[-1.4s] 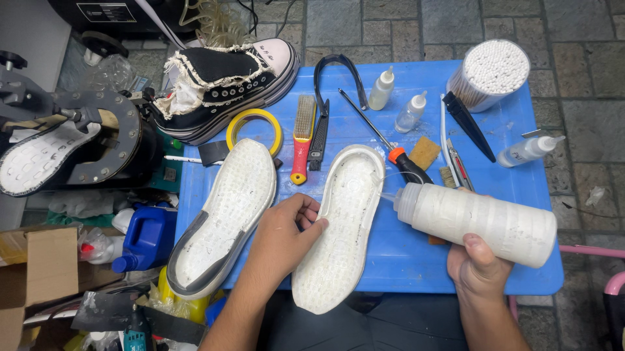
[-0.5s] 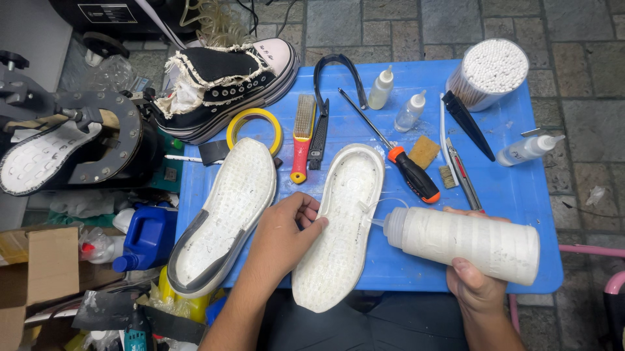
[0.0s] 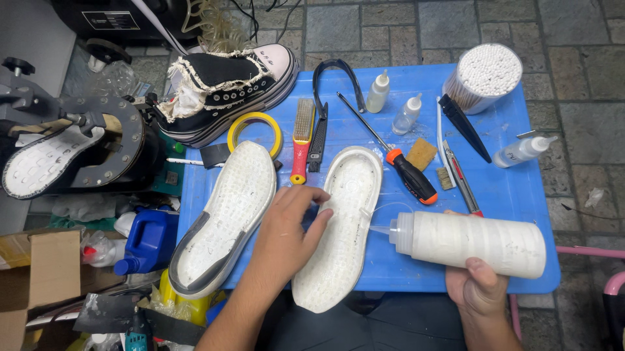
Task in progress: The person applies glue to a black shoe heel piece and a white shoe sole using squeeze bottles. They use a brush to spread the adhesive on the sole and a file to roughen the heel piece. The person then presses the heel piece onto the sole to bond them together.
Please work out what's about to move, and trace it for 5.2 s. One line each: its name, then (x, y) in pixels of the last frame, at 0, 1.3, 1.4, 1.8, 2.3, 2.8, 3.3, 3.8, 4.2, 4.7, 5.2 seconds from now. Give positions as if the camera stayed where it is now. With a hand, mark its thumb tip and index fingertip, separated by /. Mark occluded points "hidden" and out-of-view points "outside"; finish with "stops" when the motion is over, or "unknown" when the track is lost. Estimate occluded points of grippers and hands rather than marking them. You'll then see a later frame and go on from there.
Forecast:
large white squeeze bottle: (470, 242) (442, 205) (429, 193) (475, 98) (436, 31) (427, 40) (429, 52) stops
all-white shoe sole: (340, 231) (340, 231) (340, 231) (340, 231) (340, 231) (340, 231) (340, 231) (343, 223) (330, 233) (355, 238) (362, 226)
black flat glue brush: (464, 127) (464, 127) (464, 127) (464, 127) (464, 127) (452, 110) (487, 164) (454, 184) (429, 197) (416, 216) (426, 208)
left hand: (330, 216)/(325, 197) (366, 217)/(360, 184) (393, 232)/(371, 163) (477, 146)/(450, 81) (446, 48)/(415, 7) (432, 58)/(407, 26) (404, 46)/outside (354, 159)/(366, 133) (349, 140)/(371, 141) (338, 142)/(357, 154) (330, 141)/(345, 152)
right hand: (468, 260)/(474, 215) (482, 212)/(443, 180) (486, 206)/(429, 169) (490, 168)/(440, 171) (449, 136)/(456, 121) (463, 126)/(460, 120) (493, 180)/(507, 163) (460, 193)/(476, 186) (446, 202)/(462, 185) (415, 222)/(431, 207) (426, 211)/(440, 198)

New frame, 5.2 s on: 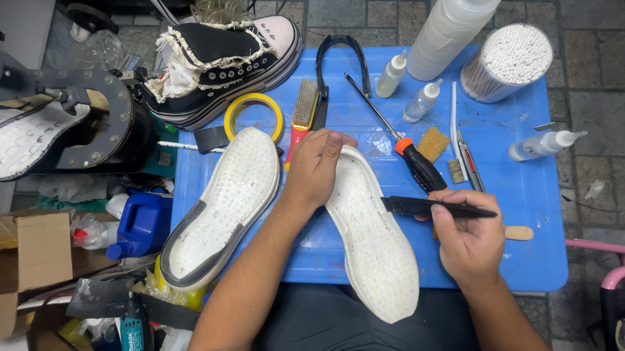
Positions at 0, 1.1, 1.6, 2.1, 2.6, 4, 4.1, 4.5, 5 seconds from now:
all-white shoe sole: (372, 234) (376, 233) (373, 235) (374, 236) (378, 240) (381, 247) (379, 248) (386, 241) (389, 242)
black flat glue brush: (437, 209) (435, 196) (428, 186) (438, 164) (407, 162) (400, 149) (394, 148) (407, 150) (375, 172)
left hand: (337, 133)/(352, 144) (307, 140)/(355, 154) (299, 143)/(354, 157) (293, 139)/(364, 157) (304, 133)/(369, 160) (310, 134)/(373, 166) (309, 133)/(374, 165) (303, 129)/(369, 159) (301, 124)/(370, 159)
right hand: (436, 211)/(451, 198) (437, 199)/(452, 184) (441, 184)/(449, 171) (449, 160)/(458, 148) (418, 160)/(421, 147) (414, 138)/(413, 127) (411, 136)/(410, 125) (418, 146)/(423, 136) (386, 173)/(387, 155)

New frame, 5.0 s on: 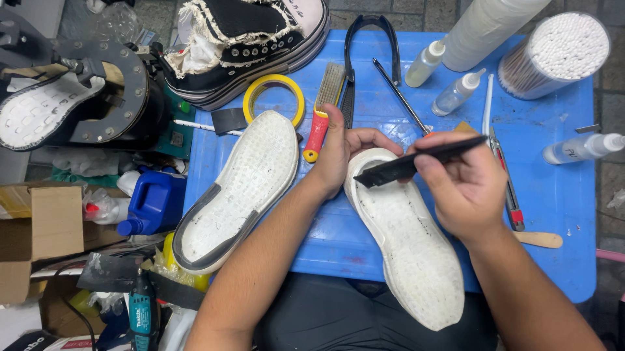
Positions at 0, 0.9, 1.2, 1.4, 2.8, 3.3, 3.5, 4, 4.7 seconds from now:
all-white shoe sole: (405, 238) (406, 238) (405, 240) (404, 238) (408, 247) (408, 242) (408, 239) (407, 240) (408, 251)
black flat glue brush: (418, 163) (403, 144) (410, 139) (397, 179) (405, 213) (413, 204) (430, 178) (415, 191) (407, 222)
right hand: (417, 166)/(420, 146) (409, 147)/(406, 131) (414, 140)/(412, 128) (404, 177)/(396, 165) (408, 218)/(402, 204) (422, 200)/(414, 187) (434, 182)/(431, 168) (419, 196)/(410, 187) (402, 234)/(398, 229)

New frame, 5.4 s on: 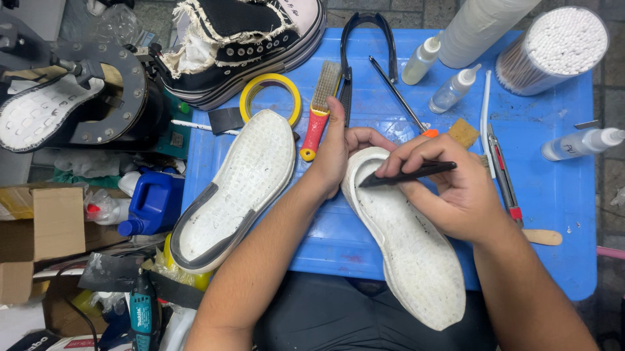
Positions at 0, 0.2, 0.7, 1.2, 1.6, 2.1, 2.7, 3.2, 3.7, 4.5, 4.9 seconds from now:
all-white shoe sole: (405, 238) (405, 237) (407, 235) (406, 235) (405, 237) (405, 239) (399, 249) (405, 247) (396, 250) (404, 250) (394, 219)
black flat glue brush: (407, 175) (415, 162) (416, 173) (417, 169) (414, 158) (457, 194) (396, 224) (444, 238) (606, 239) (534, 190) (523, 170)
left hand: (330, 102)/(393, 149) (328, 102)/(391, 146) (312, 100)/(393, 128) (315, 97)/(394, 126) (316, 99)/(394, 129) (323, 101)/(395, 132) (323, 108)/(401, 135) (324, 110)/(399, 135) (334, 123)/(387, 148) (381, 242)/(439, 209) (358, 262)/(400, 175)
right hand: (405, 184)/(412, 169) (409, 173)/(424, 158) (411, 178)/(432, 173) (414, 172)/(434, 165) (411, 165)/(427, 156) (450, 195)/(466, 186) (409, 236)/(406, 222) (441, 241)/(445, 229) outside (558, 210)/(569, 220) (536, 188)/(543, 206)

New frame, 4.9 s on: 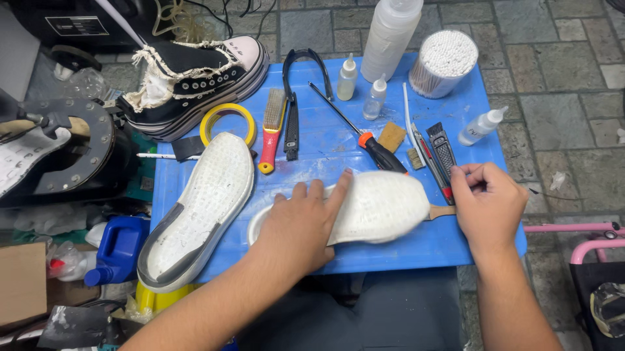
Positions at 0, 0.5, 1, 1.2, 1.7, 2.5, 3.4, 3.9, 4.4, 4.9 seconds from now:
all-white shoe sole: (347, 211) (317, 197) (319, 189) (317, 197) (310, 198) (311, 193) (321, 210) (321, 217) stops
left hand: (322, 255)/(345, 172) (336, 226)/(292, 144) (344, 214)/(290, 132) (348, 217)/(297, 134) (242, 110)/(296, 108) (297, 149)/(294, 122) (283, 135)/(275, 118) (285, 121)/(272, 140) (308, 138)/(304, 128) (313, 162)/(305, 128)
right hand: (456, 169)/(465, 184) (444, 175)/(454, 187) (350, 170)/(340, 162) (349, 169)/(340, 161) (344, 159)/(325, 146) (349, 166)/(337, 156) (341, 177)/(331, 162) (343, 190)/(346, 173) (347, 256)/(339, 239) (334, 259)/(325, 244)

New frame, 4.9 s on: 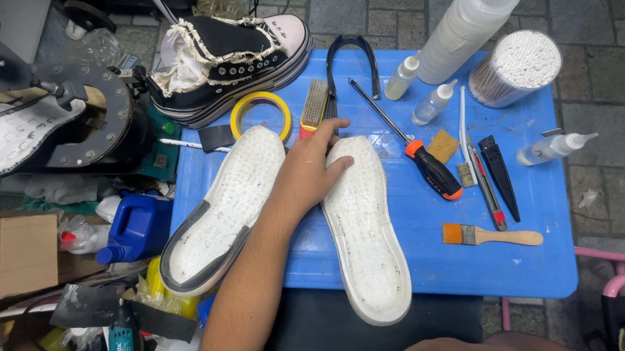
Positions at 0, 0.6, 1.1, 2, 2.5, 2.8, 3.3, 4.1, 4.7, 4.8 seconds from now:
black U-shaped heel piece: (351, 42) (345, 45) (344, 73) (343, 156) (333, 159) (322, 149) (320, 157) (315, 160) (291, 150) (289, 149)
left hand: (350, 162)/(345, 123) (350, 163)/(343, 119) (312, 125)/(312, 120) (368, 169)/(365, 150) (355, 156)/(348, 150) (356, 162)/(350, 153) (358, 168)/(348, 154) (375, 171)/(382, 160) (360, 153)/(363, 144) (359, 154)/(364, 145)
right hand: (379, 281)/(371, 264) (373, 38)/(374, 23) unknown

